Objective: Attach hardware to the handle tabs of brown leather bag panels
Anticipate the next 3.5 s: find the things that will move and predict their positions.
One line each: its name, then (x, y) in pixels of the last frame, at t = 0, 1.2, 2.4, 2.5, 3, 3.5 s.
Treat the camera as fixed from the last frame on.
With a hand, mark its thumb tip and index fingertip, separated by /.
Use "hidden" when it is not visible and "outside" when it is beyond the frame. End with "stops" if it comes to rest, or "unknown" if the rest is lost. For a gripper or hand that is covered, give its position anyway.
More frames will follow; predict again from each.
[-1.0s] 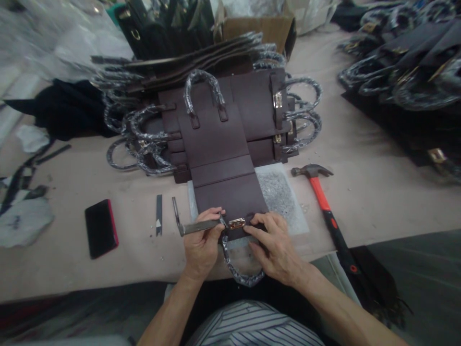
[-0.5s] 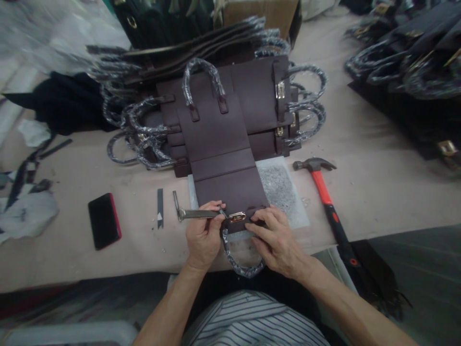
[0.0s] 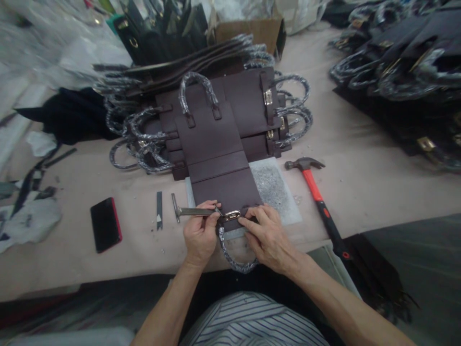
right hand: (249, 231)/(237, 221) (250, 230)/(240, 221) (268, 225)/(256, 217) stops

